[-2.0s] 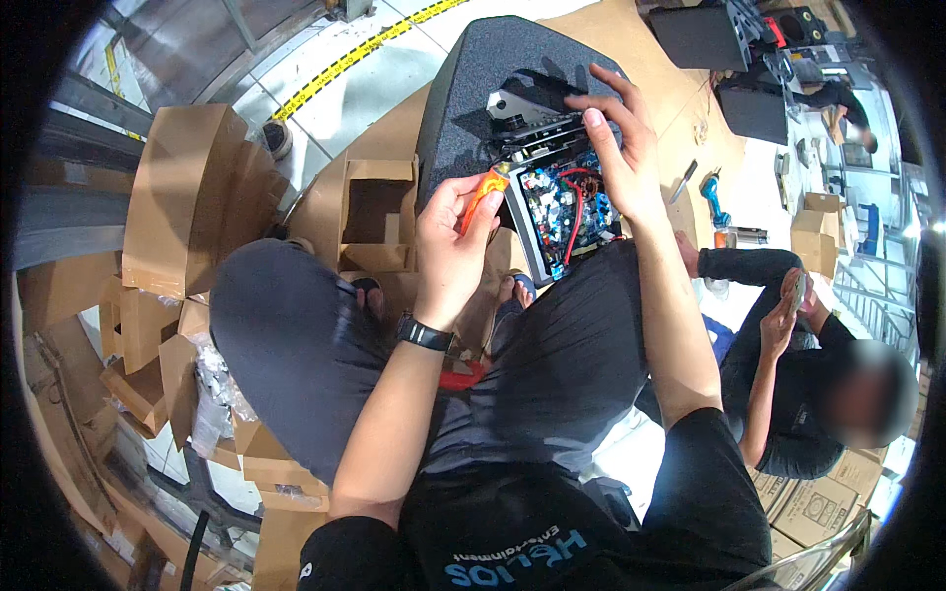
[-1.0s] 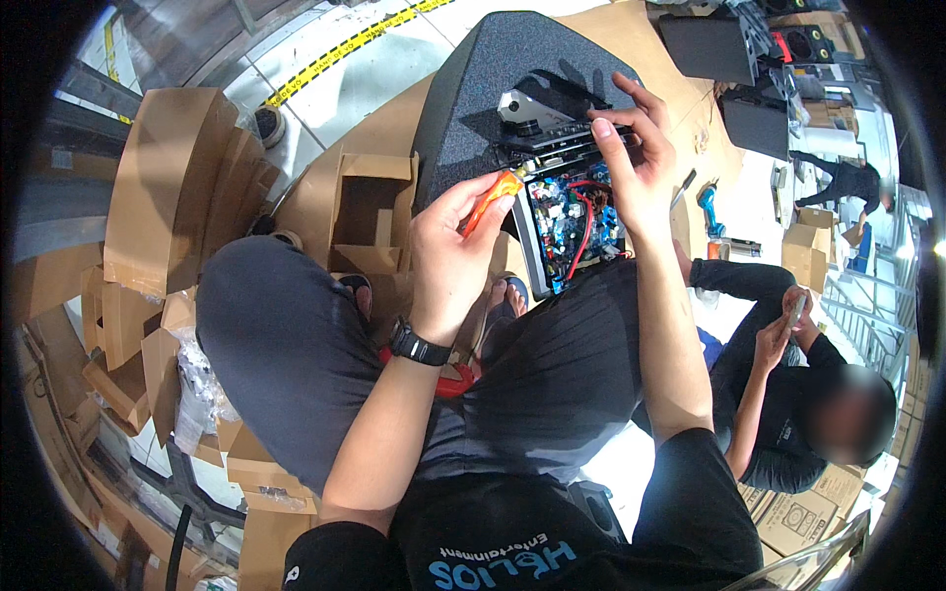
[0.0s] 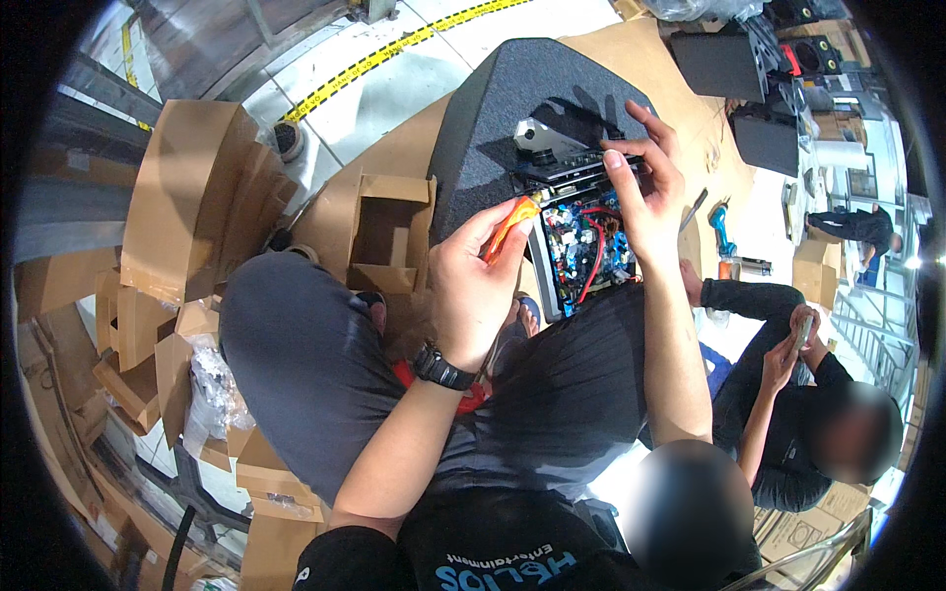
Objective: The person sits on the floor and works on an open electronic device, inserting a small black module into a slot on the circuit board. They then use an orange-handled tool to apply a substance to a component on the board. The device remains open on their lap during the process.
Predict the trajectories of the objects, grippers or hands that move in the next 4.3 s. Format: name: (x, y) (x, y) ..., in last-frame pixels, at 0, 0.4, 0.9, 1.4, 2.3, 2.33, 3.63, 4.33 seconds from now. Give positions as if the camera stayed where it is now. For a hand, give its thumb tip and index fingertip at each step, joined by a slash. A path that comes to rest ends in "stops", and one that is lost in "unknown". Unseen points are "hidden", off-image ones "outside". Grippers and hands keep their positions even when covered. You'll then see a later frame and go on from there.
orange glue tube: (511, 225) (508, 226) (513, 223) (514, 224) (508, 263) (504, 258) (465, 234) (437, 239)
black amplifier module with blue circuit boards: (585, 231) (585, 232) (587, 230) (585, 231) (582, 239) (582, 239) (565, 220) (560, 222)
left hand: (521, 227)/(513, 204) (520, 229)/(513, 209) (522, 224)/(516, 204) (519, 229)/(513, 206) (522, 262)/(512, 238) (517, 258)/(506, 235) (469, 235)/(463, 215) (441, 243)/(435, 223)

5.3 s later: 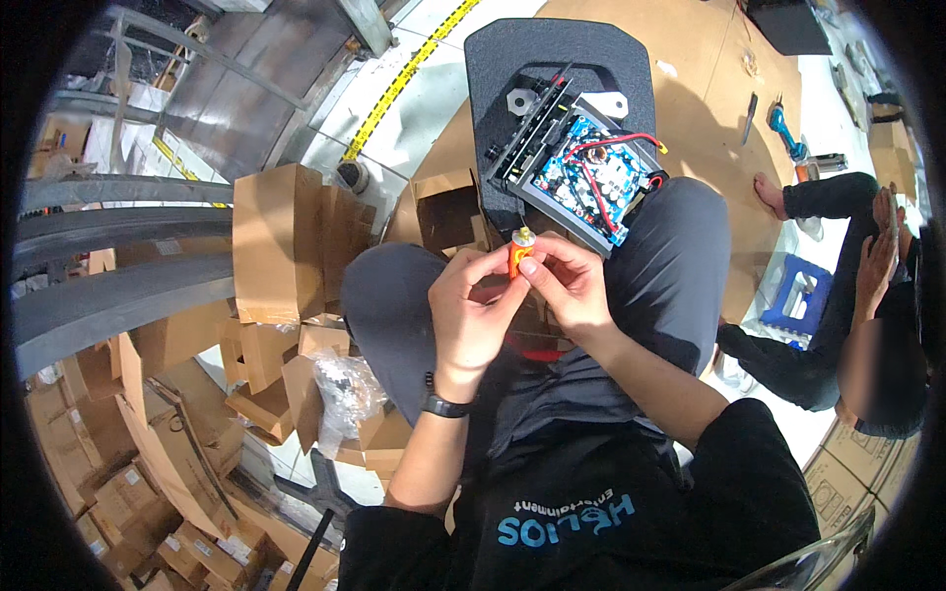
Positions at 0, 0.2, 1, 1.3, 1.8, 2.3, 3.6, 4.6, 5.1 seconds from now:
orange glue tube: (519, 257) (523, 280) (536, 279) (552, 311) (648, 257) (638, 229) (649, 165) stops
black amplifier module with blue circuit boards: (579, 164) (579, 164) (578, 169) (578, 173) (609, 103) (573, 63) (569, 77) stops
left hand: (527, 279)/(516, 247) (486, 242)/(482, 211) (530, 112)/(509, 100) (538, 131)/(513, 89) (511, 93)/(521, 86) (491, 100)/(516, 80) (474, 104)/(510, 82) (478, 99)/(518, 80) (480, 98)/(516, 82)
right hand: (524, 266)/(514, 243) (523, 273)/(514, 254) (528, 282)/(520, 267) (542, 322)/(529, 305) (635, 265)/(630, 239) (632, 232)/(621, 209) (643, 166)/(634, 140) stops

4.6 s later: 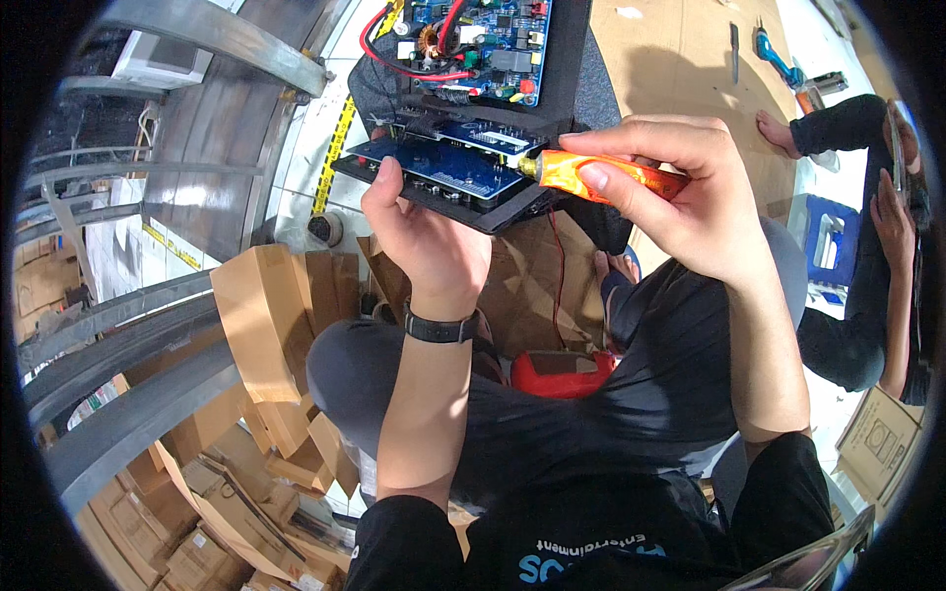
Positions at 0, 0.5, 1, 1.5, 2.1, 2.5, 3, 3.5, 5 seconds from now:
orange glue tube: (606, 176) (609, 175) (618, 190) (636, 216) (836, 257) (853, 311) (658, 413) (542, 290) (499, 289)
black amplifier module with blue circuit boards: (470, 84) (477, 88) (468, 88) (470, 85) (475, 69) (492, 59) (548, 109) (560, 125) (615, 278)
left hand: (366, 160)/(417, 109) (366, 159)/(413, 114) (366, 160)/(412, 114) (367, 159)/(411, 112) (377, 158)/(412, 105) (384, 143)/(411, 101) (405, 105)/(429, 84) (428, 93)/(442, 82) (636, 190)/(619, 191)
right hand: (589, 180)/(570, 146) (595, 175)/(576, 147) (604, 192)/(581, 160) (624, 215)/(586, 174) (843, 255)/(782, 154) (838, 301)/(821, 199) (660, 394)/(660, 382) (528, 285)/(529, 283) (616, 387)/(707, 265)

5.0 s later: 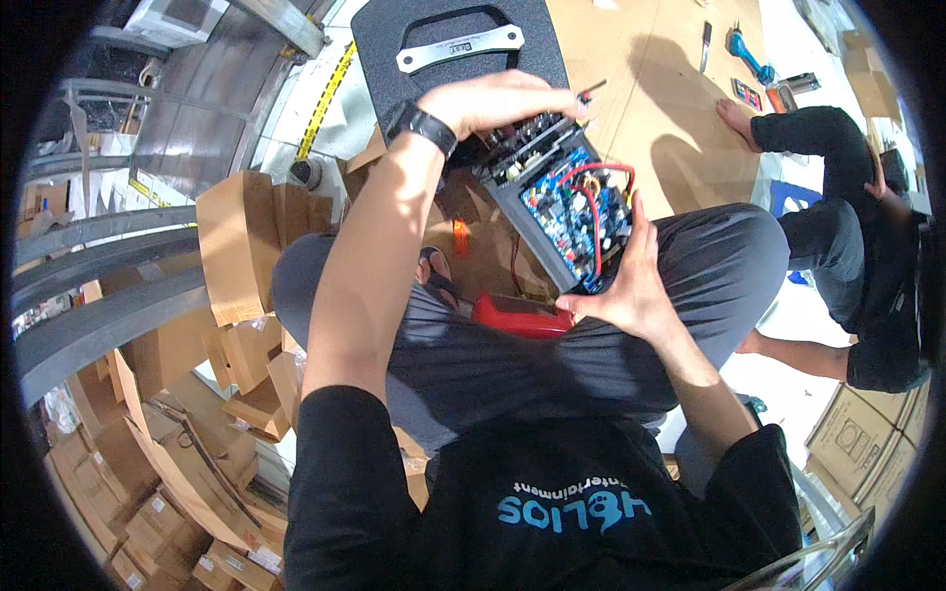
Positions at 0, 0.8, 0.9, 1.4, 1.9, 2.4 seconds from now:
black amplifier module with blue circuit boards: (559, 195) (568, 229) (568, 229) (573, 212) (578, 205) (557, 207)
left hand: (574, 114)/(564, 124) (578, 249)/(565, 162) (581, 245)/(564, 164) (493, 255)/(482, 253) (482, 168)/(463, 154) (481, 174)/(478, 168)
right hand: (563, 304)/(648, 193) (605, 246)/(587, 199) (606, 245)/(592, 200) (618, 216)/(598, 176) (626, 215)/(604, 175) (595, 217)/(572, 177)

